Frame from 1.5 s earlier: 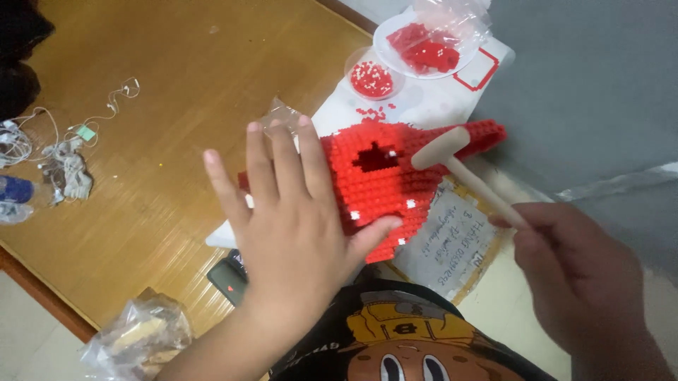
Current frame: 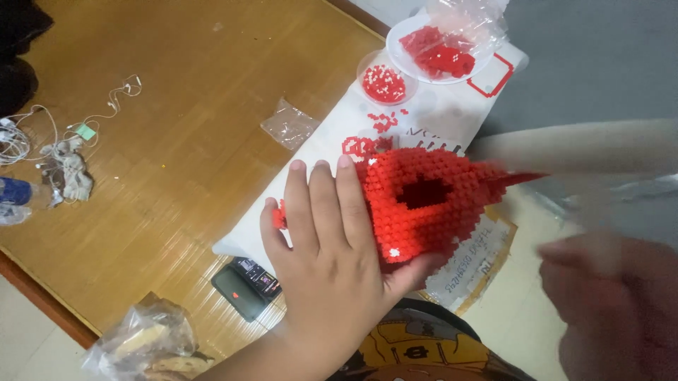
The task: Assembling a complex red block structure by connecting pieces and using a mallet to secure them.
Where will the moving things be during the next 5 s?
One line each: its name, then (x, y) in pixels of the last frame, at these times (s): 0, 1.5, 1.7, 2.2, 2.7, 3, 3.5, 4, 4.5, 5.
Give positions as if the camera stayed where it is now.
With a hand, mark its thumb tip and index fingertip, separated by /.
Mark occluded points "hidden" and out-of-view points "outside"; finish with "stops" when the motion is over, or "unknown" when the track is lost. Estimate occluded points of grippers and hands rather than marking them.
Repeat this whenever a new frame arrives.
small white mallet: (593, 169) (440, 236) (574, 243) (455, 244) (516, 227) (476, 221) (525, 210) (602, 223) (591, 217) (583, 216)
left hand: (441, 253)/(342, 166) (439, 263)/(342, 168) (439, 263)/(342, 168) (438, 264)/(341, 170) (437, 266)/(340, 169) (440, 265)/(340, 169) (421, 226)/(407, 199) (423, 221)/(389, 198) (416, 225)/(398, 200) (404, 232)/(392, 203)
right hand: (548, 269)/(537, 237) (540, 268)/(517, 264) (621, 280)/(567, 265) (543, 276)/(512, 268) (558, 259)/(546, 258) (578, 271)/(544, 251) (611, 267)/(571, 252) (600, 273)/(569, 263) (659, 288)/(583, 257) (589, 277)/(553, 261)

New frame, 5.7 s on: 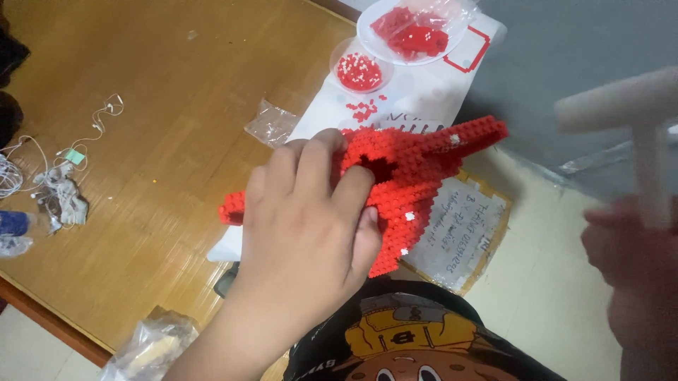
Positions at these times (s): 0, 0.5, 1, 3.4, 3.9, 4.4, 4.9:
small white mallet: (648, 132) (568, 168) (498, 178) (616, 119) (663, 110) (465, 167) (468, 158)
red block structure: (374, 195) (378, 193) (378, 191) (381, 186) (381, 186) (385, 189) (360, 202)
left hand: (366, 216)/(353, 190) (379, 210)/(357, 183) (378, 220)/(370, 193) (381, 220)/(376, 192) (388, 216)/(370, 162) (416, 216)/(371, 137) (394, 242)/(286, 159)
right hand: (623, 217)/(591, 208) (625, 236)/(571, 222) (571, 231)/(541, 217) (574, 211)/(538, 203) (614, 217)/(585, 217) (546, 219)/(540, 219) (543, 225)/(508, 219)

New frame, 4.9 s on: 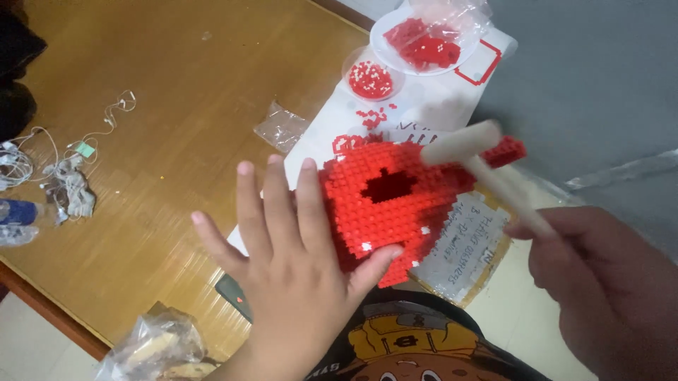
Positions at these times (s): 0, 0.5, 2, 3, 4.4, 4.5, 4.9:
small white mallet: (482, 170) (573, 190) (582, 147) (537, 144) (555, 140) (544, 147) (513, 161)
red block structure: (376, 210) (374, 210) (373, 213) (374, 211) (391, 213) stops
left hand: (408, 251)/(305, 163) (403, 256)/(306, 172) (398, 243)/(268, 182) (402, 244)/(293, 166) (400, 253)/(309, 169) stops
right hand: (556, 241)/(520, 233) (521, 270)/(498, 252) (494, 262)/(468, 233) (578, 245)/(533, 234) (614, 230)/(581, 217) (608, 230)/(576, 215) (596, 224)/(558, 216)

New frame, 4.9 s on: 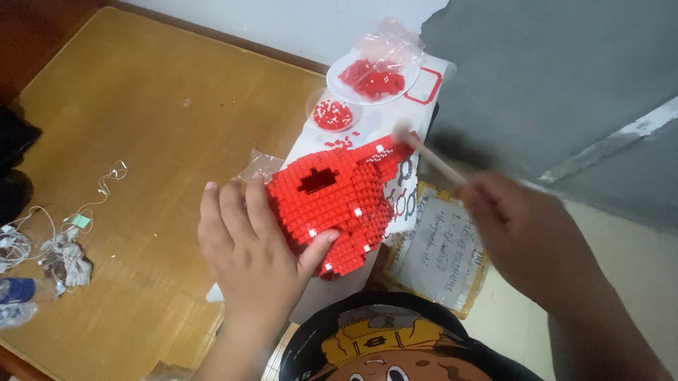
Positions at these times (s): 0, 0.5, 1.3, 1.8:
small white mallet: (423, 150) (422, 154) (399, 69) (386, 79)
left hand: (338, 234)/(255, 181) (335, 234)/(253, 179) (248, 188)/(247, 196) (231, 188)/(232, 202)
right hand: (490, 186)/(470, 188) (485, 190)/(467, 201) (379, 125)/(383, 131) (359, 128)/(374, 139)

